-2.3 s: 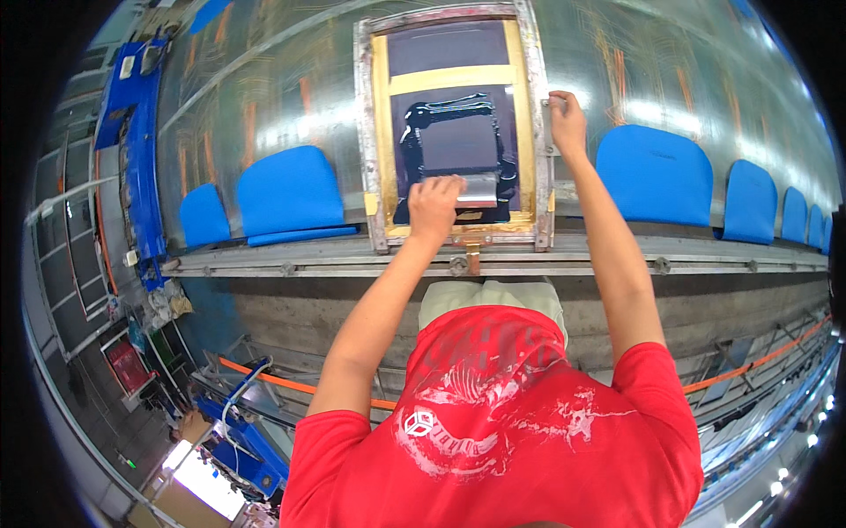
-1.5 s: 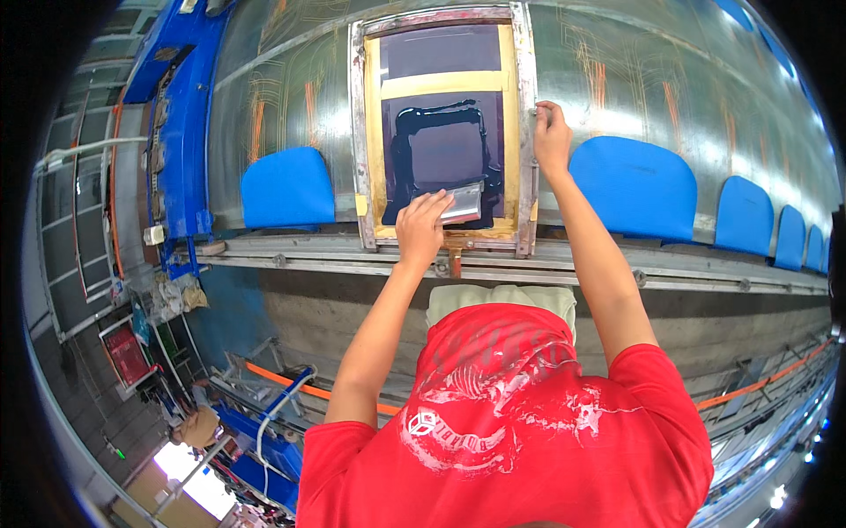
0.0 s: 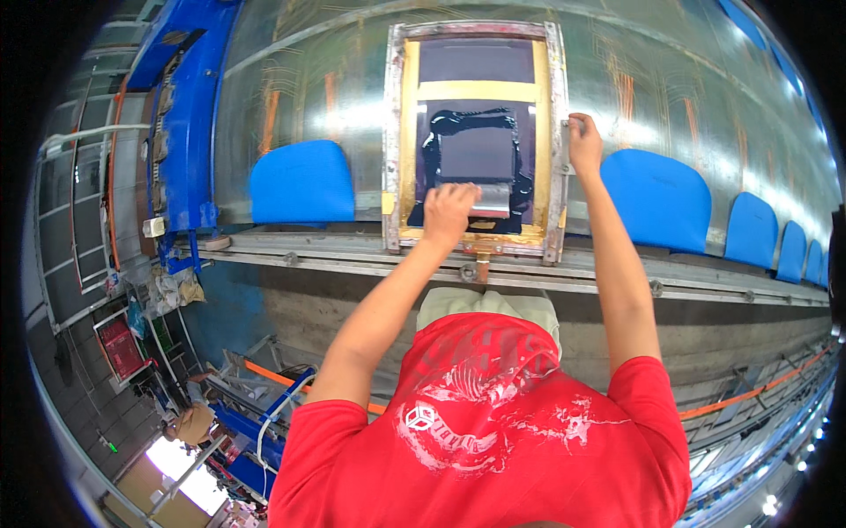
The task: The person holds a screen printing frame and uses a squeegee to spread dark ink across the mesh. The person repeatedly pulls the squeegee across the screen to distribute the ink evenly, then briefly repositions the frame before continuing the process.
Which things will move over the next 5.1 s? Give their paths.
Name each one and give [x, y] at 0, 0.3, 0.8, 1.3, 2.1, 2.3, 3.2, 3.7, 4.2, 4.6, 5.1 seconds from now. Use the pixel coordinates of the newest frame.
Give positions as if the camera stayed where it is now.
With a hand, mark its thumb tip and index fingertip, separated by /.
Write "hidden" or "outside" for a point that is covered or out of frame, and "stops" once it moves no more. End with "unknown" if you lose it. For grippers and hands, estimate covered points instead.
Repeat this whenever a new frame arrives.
screen printing frame: [476, 135] [469, 132] [474, 132] [480, 134] [474, 134] [475, 134] [479, 124] [446, 116] [241, 288] [216, 318] [232, 331]
metal squeegee: [478, 199] [476, 205] [479, 208] [476, 182] [474, 134] [472, 191] [457, 196] [369, 189] [235, 338] [246, 358] [271, 363]
left hand: [465, 200]/[477, 190] [466, 215]/[479, 195] [465, 222]/[478, 201] [456, 188]/[471, 175] [455, 140]/[470, 131] [455, 192]/[466, 181] [444, 202]/[442, 182] [350, 197]/[368, 183] [226, 351]/[237, 331] [237, 365]/[247, 359] [267, 364]/[273, 357]
right hand: [572, 119]/[573, 115] [578, 107]/[578, 103] [572, 124]/[571, 121] [569, 128]/[569, 125] [566, 127]/[566, 124] [565, 128]/[564, 125] [583, 124]/[579, 121] [619, 91]/[612, 76] [311, 182]/[302, 154] [216, 256]/[223, 258] [216, 292]/[224, 293]

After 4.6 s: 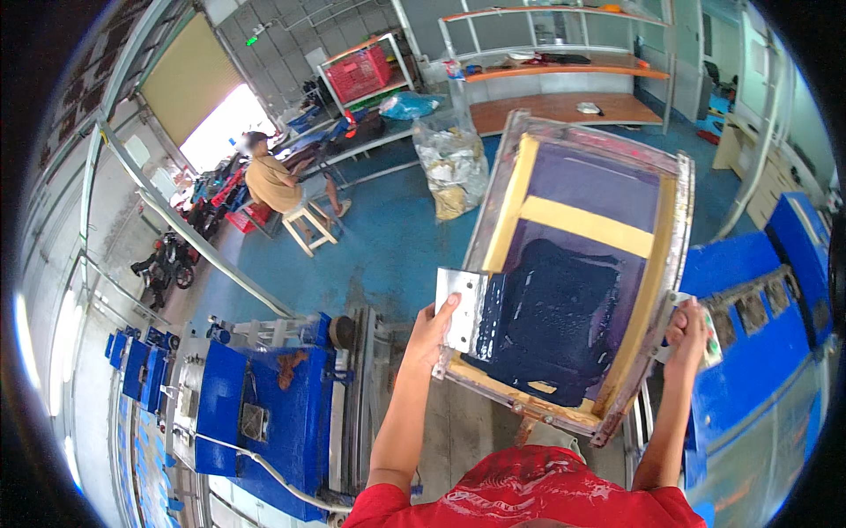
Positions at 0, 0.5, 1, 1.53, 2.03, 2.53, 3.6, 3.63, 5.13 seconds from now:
screen printing frame: [571, 271] [453, 246] [462, 222] [473, 251] [478, 259] [441, 344] hidden hidden hidden
metal squeegee: [468, 313] [403, 312] [402, 275] [416, 251] [421, 243] [404, 260] hidden hidden hidden
left hand: [455, 295]/[458, 309] [403, 306]/[410, 313] [399, 272]/[406, 278] [409, 244]/[416, 247] [416, 229]/[432, 237] [393, 241]/[428, 252] unknown
right hand: [693, 299]/[684, 307] [523, 226]/[520, 239] [521, 227]/[519, 239] [502, 302]/[498, 303] [490, 297]/[494, 300] [410, 433]/[423, 423] unknown

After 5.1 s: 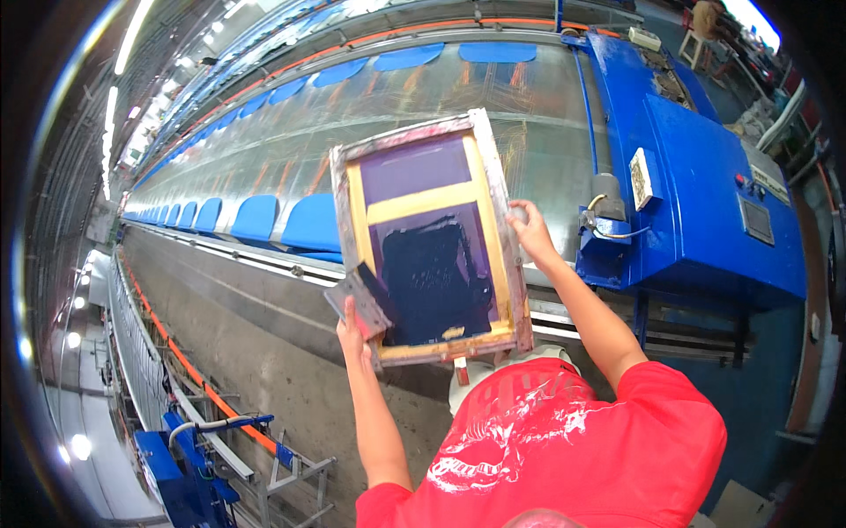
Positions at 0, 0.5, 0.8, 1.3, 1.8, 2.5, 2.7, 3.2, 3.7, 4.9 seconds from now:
screen printing frame: [428, 238] [477, 195] [471, 199] [475, 214] [473, 208] [473, 205] [473, 206] [469, 200] [471, 198] [470, 187]
metal squeegee: [361, 302] [415, 215] [408, 220] [424, 217] [479, 198] [474, 216] [470, 244] [470, 247] [454, 239] [465, 198]
left hand: [349, 298]/[354, 297] [405, 203]/[414, 211] [405, 210]/[410, 220] [424, 226]/[423, 223] [465, 197]/[476, 190] [461, 214]/[471, 212] [459, 245]/[469, 240] [458, 260]/[470, 242] [444, 250]/[451, 235] [452, 197]/[462, 194]
right hand: [508, 216]/[510, 207] [555, 186]/[556, 183] [549, 190]/[550, 189] [546, 195]/[548, 195] [538, 195]/[538, 194] [536, 196]/[536, 196] [537, 196]/[537, 195] [533, 186]/[533, 186] [535, 192]/[534, 191] [535, 184]/[534, 183]

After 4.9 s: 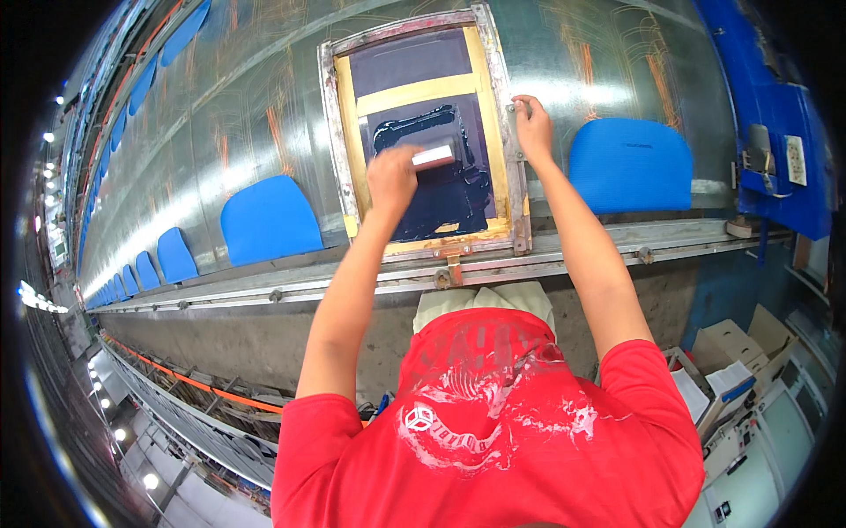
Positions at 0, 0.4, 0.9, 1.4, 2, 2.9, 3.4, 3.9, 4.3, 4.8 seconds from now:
screen printing frame: [424, 132] [422, 140] [314, 156] [267, 181] [272, 179] [270, 177] [188, 219] [177, 232] stops
metal squeegee: [424, 156] [434, 194] [332, 224] [278, 265] [269, 203] [276, 241] [202, 264] [192, 284] [174, 242] [179, 258]
left hand: [405, 162]/[418, 152] [415, 203]/[428, 190] [327, 244]/[329, 221] [275, 278]/[275, 260] [260, 213]/[264, 202] [271, 253]/[272, 237] [202, 275]/[199, 261] [193, 295]/[189, 282] [172, 248]/[171, 239] [175, 259]/[176, 255]
right hand: [518, 100]/[516, 98] [516, 97]/[513, 94] [392, 100]/[393, 96] [322, 137]/[325, 132] [329, 143]/[334, 137] [317, 131]/[321, 125] [206, 188]/[209, 182] [193, 206]/[195, 201] stops

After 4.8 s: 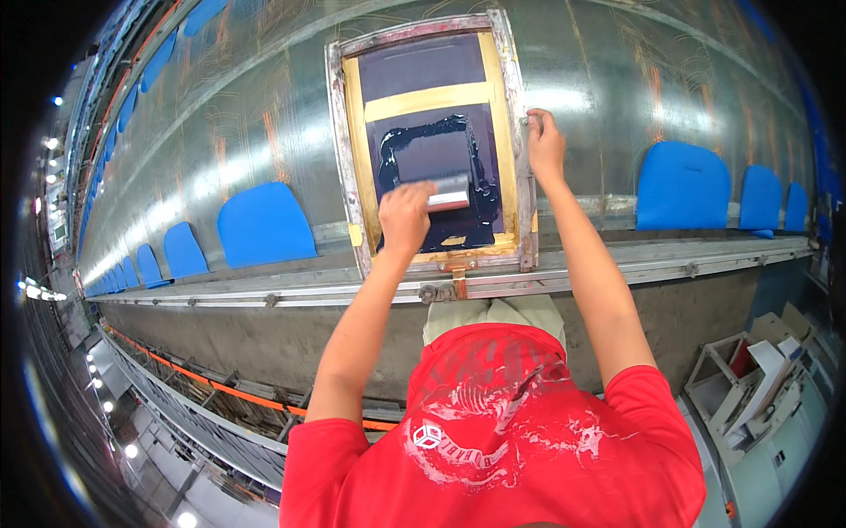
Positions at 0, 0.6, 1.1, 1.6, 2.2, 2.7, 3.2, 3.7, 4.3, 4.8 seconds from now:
screen printing frame: [432, 141] [435, 146] [309, 169] [304, 175] [307, 175] [309, 174] [274, 174] [248, 180] [256, 179] [257, 174]
metal squeegee: [438, 195] [447, 221] [329, 239] [316, 263] [308, 223] [309, 206] [292, 236] [266, 253] [245, 188] [244, 184]
left hand: [418, 196]/[432, 187] [435, 228]/[445, 217] [323, 251]/[324, 231] [308, 272]/[314, 259] [296, 229]/[304, 218] [296, 214]/[304, 204] [290, 252]/[289, 231] [265, 270]/[263, 254] [236, 195]/[241, 185] [235, 192]/[241, 181]
right hand: [531, 118]/[531, 113] [537, 104]/[536, 99] [387, 121]/[390, 115] [376, 131]/[377, 124] [379, 133]/[382, 127] [381, 134]/[383, 129] [331, 126]/[336, 120] [307, 140]/[309, 133] [313, 141]/[318, 133] [314, 140]/[318, 133]

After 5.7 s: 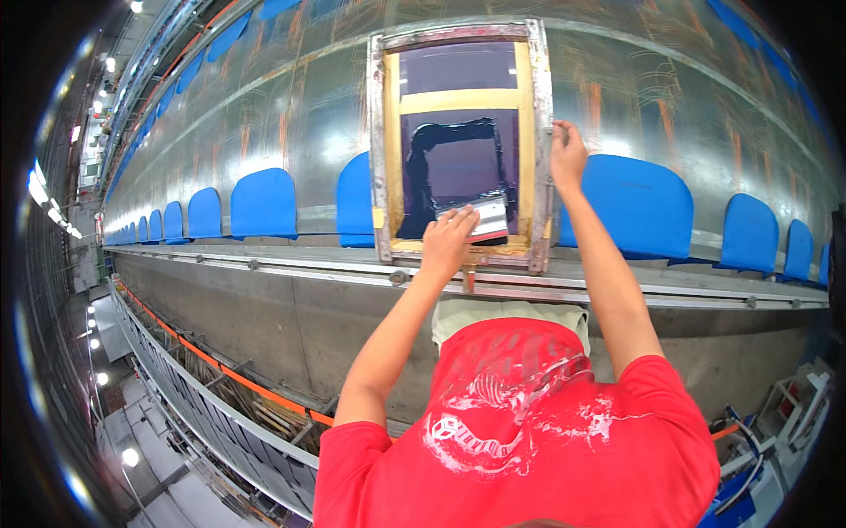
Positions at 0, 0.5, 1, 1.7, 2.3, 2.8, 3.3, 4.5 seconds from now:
screen printing frame: [460, 143] [428, 151] [430, 149] [427, 152] [419, 145] [426, 144] [423, 145] [382, 143]
metal squeegee: [475, 219] [418, 246] [426, 160] [424, 196] [428, 222] [417, 245] [419, 149] [386, 216]
left hand: [466, 235]/[476, 214] [408, 256]/[418, 240] [409, 165]/[423, 154] [408, 196]/[420, 188] [413, 235]/[430, 212] [406, 257]/[420, 238] [403, 153]/[418, 145] [364, 227]/[376, 205]
right hand: [556, 125]/[557, 123] [513, 132]/[515, 131] [518, 137]/[518, 134] [513, 132]/[515, 130] [516, 121]/[516, 120] [519, 131]/[519, 129] [518, 130]/[520, 129] [468, 107]/[471, 105]

